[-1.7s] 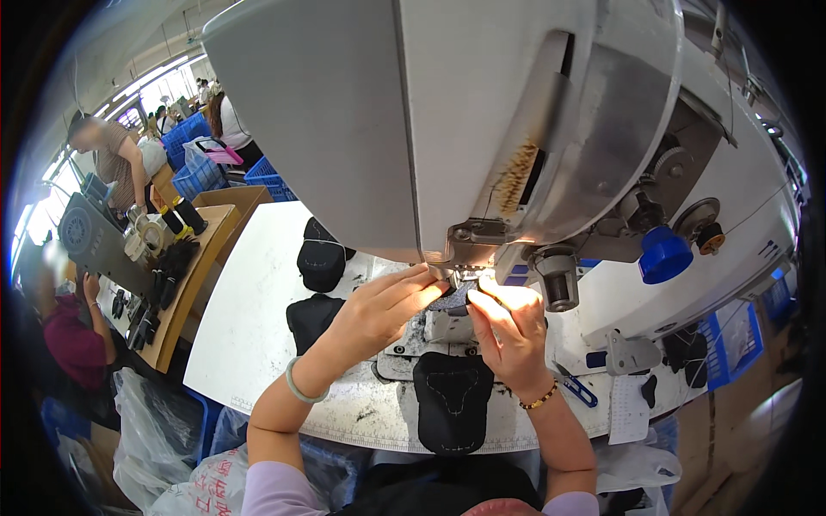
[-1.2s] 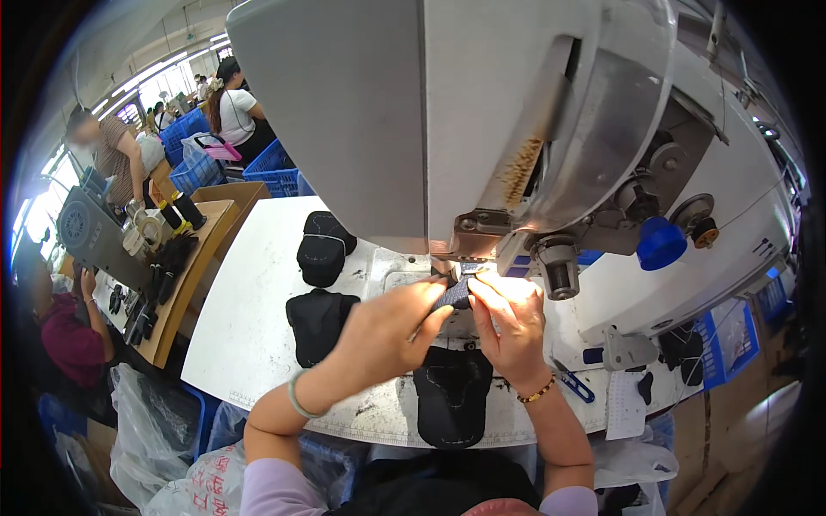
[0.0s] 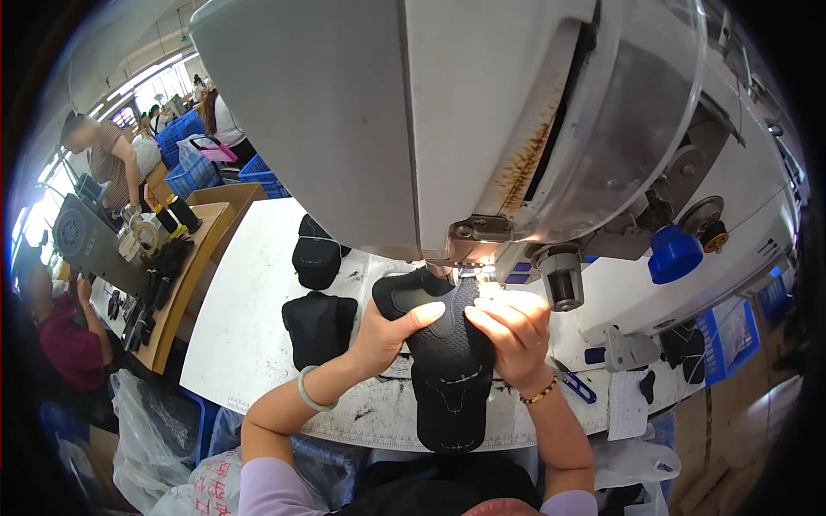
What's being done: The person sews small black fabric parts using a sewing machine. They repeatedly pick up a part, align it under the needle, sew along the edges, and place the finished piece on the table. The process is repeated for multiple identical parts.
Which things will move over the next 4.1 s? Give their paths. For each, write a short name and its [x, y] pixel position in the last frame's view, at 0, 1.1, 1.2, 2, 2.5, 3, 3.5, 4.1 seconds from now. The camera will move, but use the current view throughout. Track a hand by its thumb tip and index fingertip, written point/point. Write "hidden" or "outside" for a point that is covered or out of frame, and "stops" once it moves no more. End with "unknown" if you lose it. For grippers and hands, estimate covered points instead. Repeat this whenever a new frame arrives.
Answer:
black mesh shoe tongue: [443, 322] [452, 316] [450, 313] [446, 303] [313, 280] [319, 325] stops
black mesh shoe tongue: [453, 409] [453, 409] [453, 409] [453, 409] [453, 409] [453, 409] [460, 399] [457, 385]
small black T-shaped patch: hidden hidden hidden hidden [526, 322] [526, 322] [522, 321] [463, 340]
left hand: [434, 308]/[438, 287] [451, 297]/[445, 284] [444, 288]/[440, 279] [421, 268]/[434, 265] [289, 267]/[299, 268] [367, 347]/[348, 318] [438, 387]/[430, 360] [433, 335]/[446, 327]
right hand: [475, 334]/[467, 314] [506, 319]/[489, 302] [511, 318]/[489, 302] [491, 316]/[499, 316] [564, 267]/[566, 252] [538, 320]/[543, 303] [534, 317]/[540, 309] [478, 360]/[491, 345]

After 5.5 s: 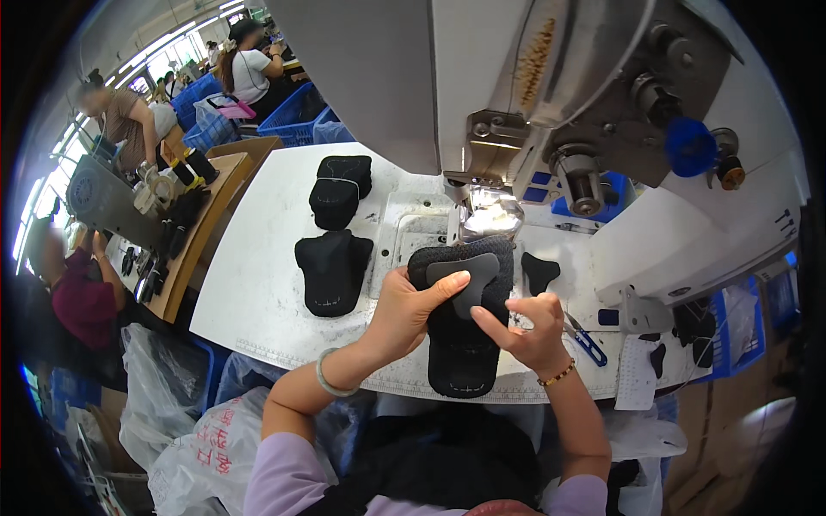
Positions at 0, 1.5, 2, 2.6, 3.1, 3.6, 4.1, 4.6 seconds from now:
black mesh shoe tongue: [462, 292] [463, 248] [461, 238] [464, 236] [467, 233] [461, 241] stops
small black T-shaped patch: [469, 279] [448, 217] [447, 210] [438, 209] [433, 213] [436, 227] [446, 238] [464, 239]
left hand: [461, 272]/[467, 266] [458, 217]/[461, 213] [453, 203]/[460, 192] [448, 217]/[456, 216] [452, 216]/[456, 222] [435, 196]/[449, 202] [454, 224]/[456, 218] [462, 223]/[464, 218]
right hand: [496, 309]/[477, 312] [479, 277]/[481, 244] [497, 269]/[477, 236] [525, 254]/[511, 237] [532, 241]/[523, 224] [522, 237]/[522, 222] [521, 247]/[513, 231] [497, 269]/[510, 247]

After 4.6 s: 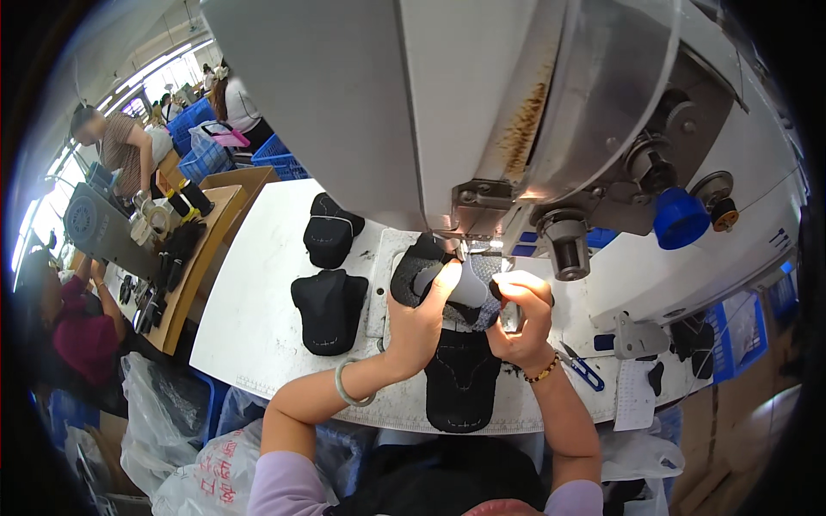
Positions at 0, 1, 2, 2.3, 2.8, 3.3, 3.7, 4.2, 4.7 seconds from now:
black mesh shoe tongue: [454, 286] [462, 285] [451, 274] [453, 273] [452, 275] [466, 274] [438, 282] [460, 296] [465, 299]
small black T-shaped patch: [454, 285] [466, 284] hidden hidden hidden hidden [425, 277] [451, 301] [460, 297]
left hand: [452, 266]/[454, 260] [446, 311]/[464, 292] [434, 267]/[444, 255] [439, 267]/[447, 256] [427, 279]/[448, 262] [434, 296]/[455, 273] [419, 286]/[438, 259] [421, 310]/[452, 278] [430, 302]/[452, 273]
right hand: [489, 307]/[500, 288] [499, 302]/[495, 296] [479, 296]/[471, 277] [478, 290]/[474, 271] [467, 301]/[466, 285] [482, 290]/[484, 274] [476, 289]/[478, 275] [464, 318]/[465, 306] [481, 314]/[476, 303]

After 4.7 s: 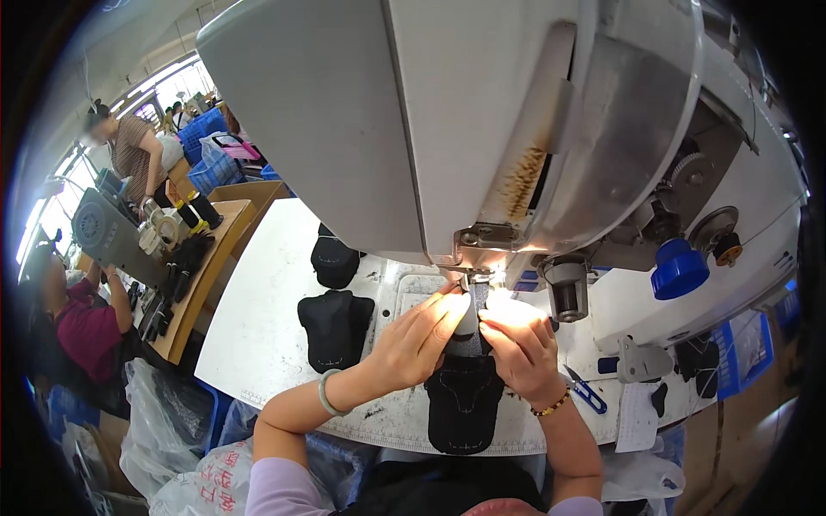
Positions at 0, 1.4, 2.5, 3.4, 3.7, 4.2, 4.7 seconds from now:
black mesh shoe tongue: [470, 325] [463, 297] [438, 304] [449, 327] [457, 330] [477, 329] [464, 317]
small black T-shaped patch: [465, 322] hidden [439, 280] [439, 304] [445, 309] [454, 311] [437, 291]
left hand: [435, 327]/[457, 299] [427, 295]/[449, 284] [437, 275]/[449, 270] [443, 309]/[454, 287] [453, 316]/[458, 294] [477, 320]/[474, 309] [454, 295]/[452, 282]
right hand: [485, 340]/[480, 330] [487, 319]/[485, 306] [479, 324]/[476, 307] [483, 347]/[469, 330] [487, 348]/[481, 325] [498, 332]/[507, 309] [524, 330]/[497, 310]

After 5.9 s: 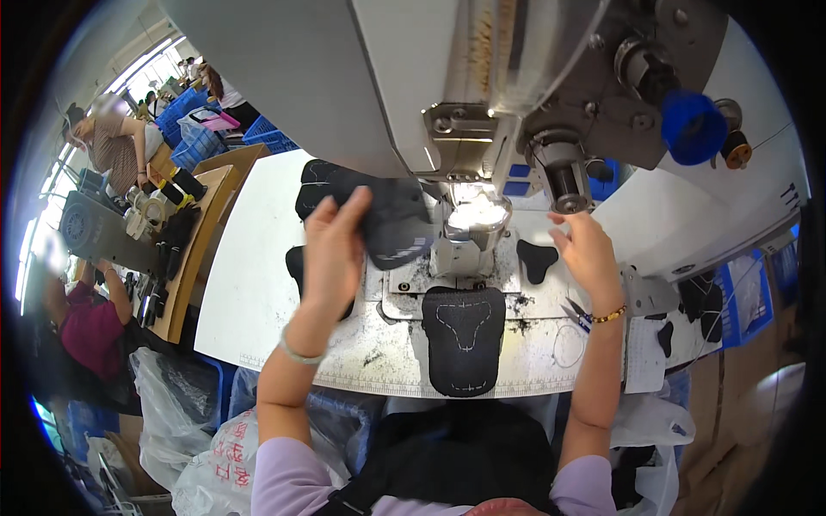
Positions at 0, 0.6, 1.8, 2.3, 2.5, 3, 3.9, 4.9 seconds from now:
black mesh shoe tongue: [382, 217] [322, 273] stops
black mesh shoe tongue: [463, 341] [463, 341] [449, 300] [445, 295] [445, 293] [445, 290] [439, 250] [453, 240]
small black T-shaped patch: [536, 259] [537, 258] [460, 272] [455, 267] [453, 266] [449, 263] [434, 221] [433, 219]
left hand: [360, 196]/[367, 190] [410, 308]/[405, 272] [461, 277]/[465, 258] [451, 266]/[464, 260] [450, 266]/[463, 260] [446, 265]/[457, 258] [424, 199]/[440, 195] [440, 209]/[444, 207]
right hand: [557, 233]/[556, 218] [545, 262]/[551, 245] [475, 274]/[494, 270] [468, 265]/[489, 267] [465, 262]/[486, 265] [464, 259]/[488, 257] [467, 263]/[460, 230] [480, 261]/[472, 228]

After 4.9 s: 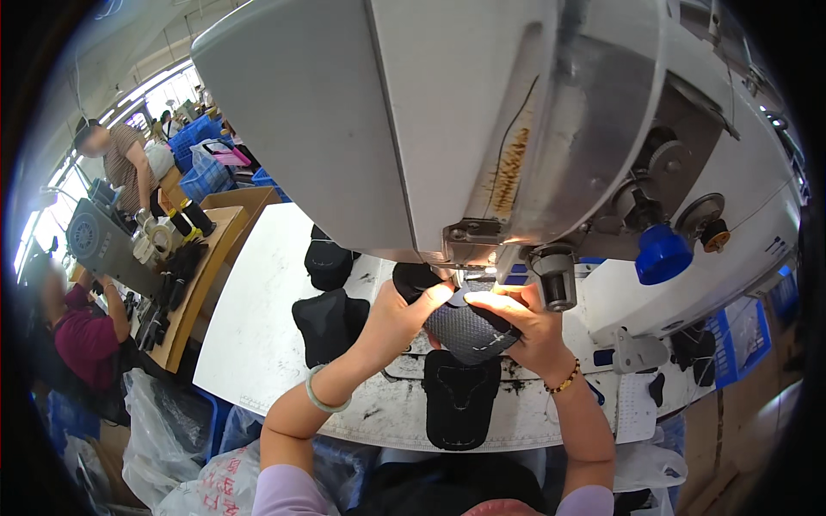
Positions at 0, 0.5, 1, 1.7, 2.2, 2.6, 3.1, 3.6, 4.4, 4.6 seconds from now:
black mesh shoe tongue: [457, 316] [447, 311] [450, 301] [456, 299] [451, 298] [449, 303] [449, 313] [449, 308] [457, 306] [458, 307]
small black T-shaped patch: [438, 290] [432, 281] [432, 277] [425, 279] [425, 281] [428, 298] [439, 310] [449, 308] [459, 302] [461, 302]
left hand: [445, 281]/[448, 279] [441, 275]/[449, 264] [435, 274]/[444, 262] [438, 279]/[450, 274] [422, 287]/[440, 293] [435, 281]/[440, 267] [442, 295]/[445, 291] [438, 294]/[445, 296] [446, 336]/[464, 318] [448, 333]/[466, 315]
right hand: [479, 329]/[473, 299] [486, 339]/[466, 299] [510, 326]/[486, 305] [510, 321]/[493, 304] [518, 304]/[519, 294] [521, 298]/[522, 289] [512, 306]/[502, 294] [494, 333]/[480, 324] [498, 329]/[488, 326] [501, 326]/[489, 321]

